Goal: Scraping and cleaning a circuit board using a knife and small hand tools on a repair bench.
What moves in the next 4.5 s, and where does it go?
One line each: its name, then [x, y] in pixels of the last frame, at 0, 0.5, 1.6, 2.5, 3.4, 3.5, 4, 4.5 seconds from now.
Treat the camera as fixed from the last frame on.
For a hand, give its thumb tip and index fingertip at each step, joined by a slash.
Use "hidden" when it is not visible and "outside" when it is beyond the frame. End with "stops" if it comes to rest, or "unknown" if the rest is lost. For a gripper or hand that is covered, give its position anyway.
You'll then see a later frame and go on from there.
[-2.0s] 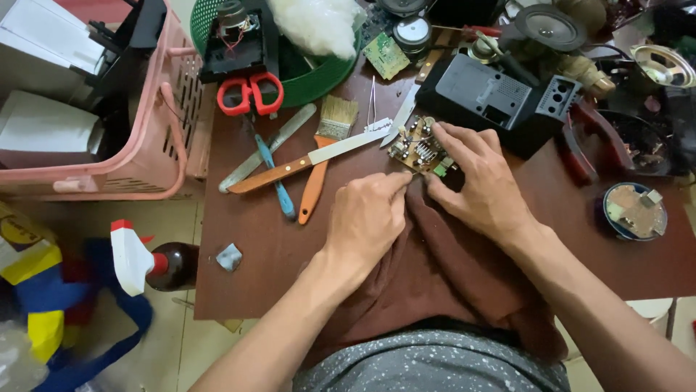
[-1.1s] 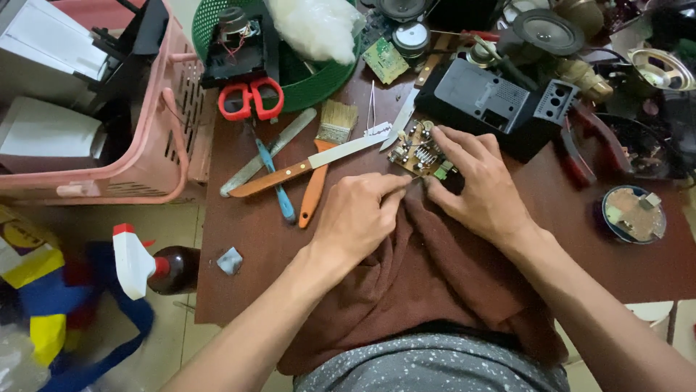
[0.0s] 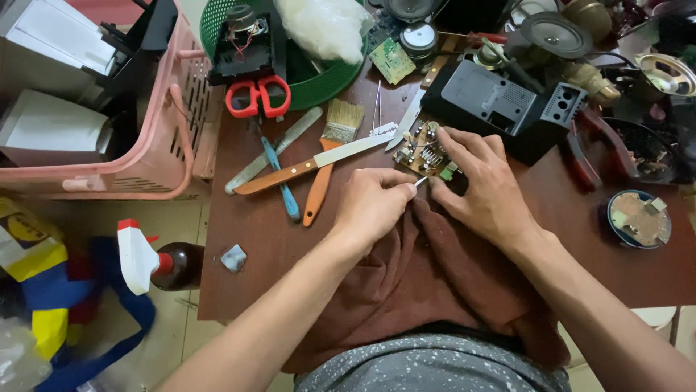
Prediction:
left hand: [411, 188]/[418, 180] [417, 191]/[426, 183] [410, 189]/[421, 181] [416, 186]/[422, 179] [424, 172]/[425, 182] [421, 187]/[422, 183] [410, 192]/[420, 189] [420, 185]/[426, 180]

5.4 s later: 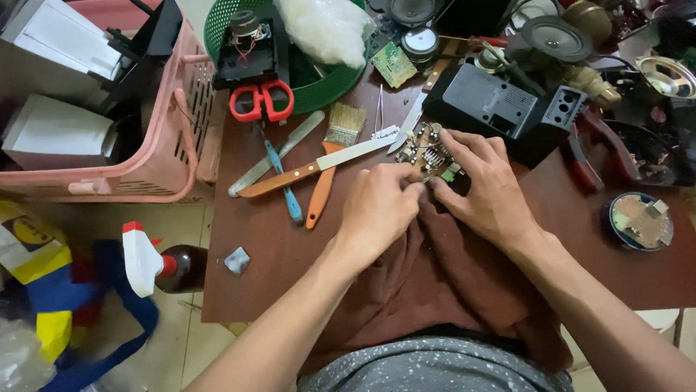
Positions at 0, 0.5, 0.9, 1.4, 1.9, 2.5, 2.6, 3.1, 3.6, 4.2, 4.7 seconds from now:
slim flat metal tweezers: hidden [420, 181] [422, 182] [424, 182] [418, 186] [405, 180] [403, 182] [391, 186] [406, 193] [416, 206] [409, 203]
left hand: [420, 186]/[426, 186] [412, 189]/[421, 186] [416, 198]/[424, 195] [413, 201]/[418, 191] [411, 195]/[419, 186] [393, 187]/[392, 181] [397, 190]/[392, 183] [433, 189]/[425, 182] [426, 186]/[422, 184] [425, 189]/[425, 192] [423, 188]/[424, 192]
right hand: [436, 185]/[440, 133] [434, 185]/[441, 131] [435, 185]/[439, 133] [433, 184]/[441, 132] [434, 181]/[452, 130] [441, 187]/[450, 197] [436, 185]/[455, 195] [436, 192]/[436, 186] [436, 185]/[456, 140] stops

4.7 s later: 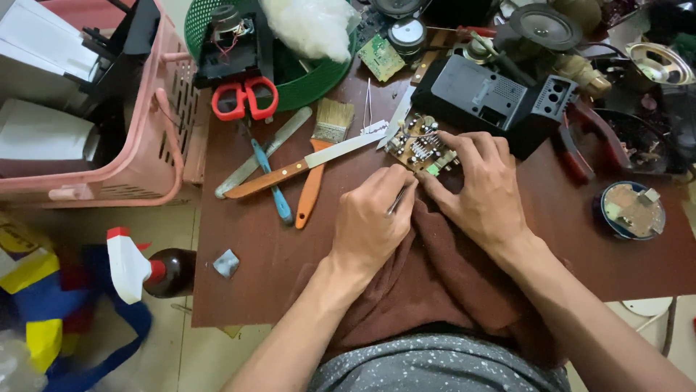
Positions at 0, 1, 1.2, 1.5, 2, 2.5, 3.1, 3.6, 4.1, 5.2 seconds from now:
small brown circuit board with components: [421, 147] [430, 163] stops
slim flat metal tweezers: [398, 198] [399, 187] [395, 192] [387, 195] [390, 192] [385, 188] [382, 185] [378, 182] [393, 181] [365, 143]
left hand: [412, 183]/[413, 187] [405, 172]/[406, 176] [407, 177]/[402, 180] [402, 183]/[397, 186] [403, 181]/[399, 183] [401, 177]/[394, 182] [401, 176]/[392, 180] [396, 172]/[389, 179] [405, 174]/[403, 176] [396, 156]/[394, 153]
right hand: [425, 178]/[442, 135] [415, 186]/[438, 141] [413, 185]/[437, 141] [414, 188]/[436, 141] [414, 188]/[437, 141] [413, 188]/[436, 143] [412, 185]/[434, 142] [407, 188]/[440, 144] [412, 185]/[439, 149] [410, 182]/[436, 147]

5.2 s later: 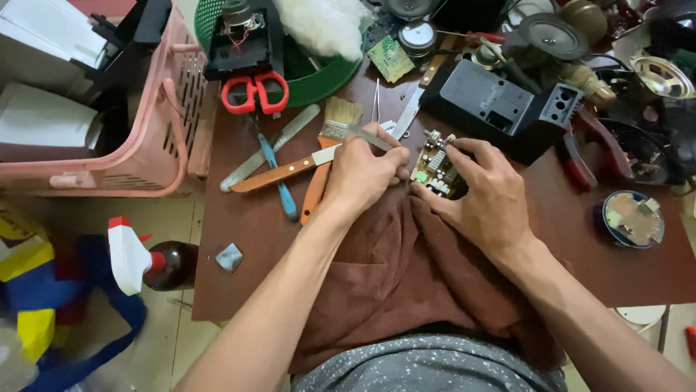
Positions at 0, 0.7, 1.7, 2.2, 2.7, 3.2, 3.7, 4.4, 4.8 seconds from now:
slim flat metal tweezers: [375, 142] [365, 140] [371, 147] [368, 145] [369, 142] [375, 134] [375, 149] [436, 171] [430, 167]
left hand: [406, 156]/[404, 153] [406, 155]/[400, 154] [407, 155]/[403, 152] [412, 155]/[409, 151] [415, 151]/[407, 149] [420, 147]/[416, 148] [423, 156]/[424, 151] [413, 183]/[428, 169] [422, 176]/[430, 168]
right hand: [418, 183]/[446, 149] [418, 185]/[445, 149] [417, 183]/[443, 145] [428, 184]/[446, 143] [430, 179]/[444, 142] [432, 177]/[443, 143] [439, 176]/[446, 145] [430, 200]/[439, 152] [435, 202]/[438, 155]

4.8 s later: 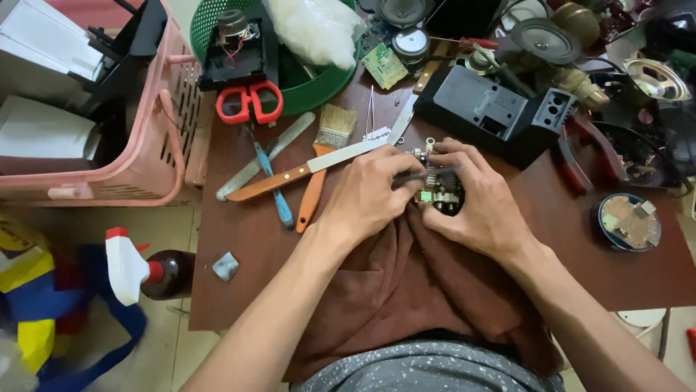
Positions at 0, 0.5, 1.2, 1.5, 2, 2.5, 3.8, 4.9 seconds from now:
small brown circuit board with components: [438, 183] [439, 182] [437, 182] [435, 179] [434, 177] [427, 169] stops
slim flat metal tweezers: [422, 174] [419, 150] [417, 149] [365, 133] [380, 191] [394, 204] stops
left hand: [415, 183]/[422, 175] [415, 177]/[415, 175] [416, 172]/[417, 173] [383, 135]/[399, 151] [414, 191]/[409, 184] [417, 190]/[415, 193] stops
right hand: [428, 208]/[430, 162] [423, 207]/[432, 162] [425, 207]/[431, 164] [427, 207]/[431, 163] [431, 207]/[428, 161] [438, 203]/[418, 153] stops

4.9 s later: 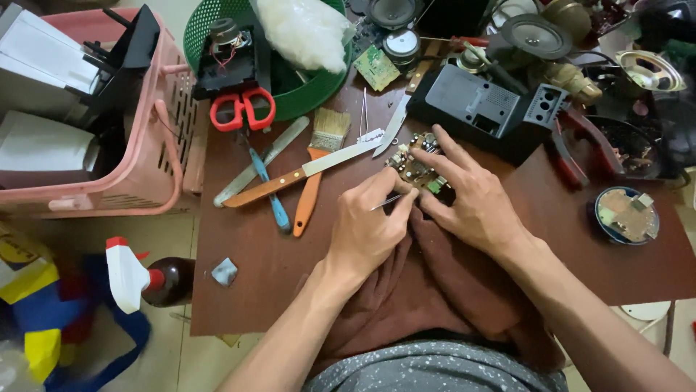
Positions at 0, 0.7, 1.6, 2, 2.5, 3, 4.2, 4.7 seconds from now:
slim flat metal tweezers: [388, 201] [399, 209] [400, 210] [393, 204] [383, 195] [380, 196] [382, 199] [387, 200]

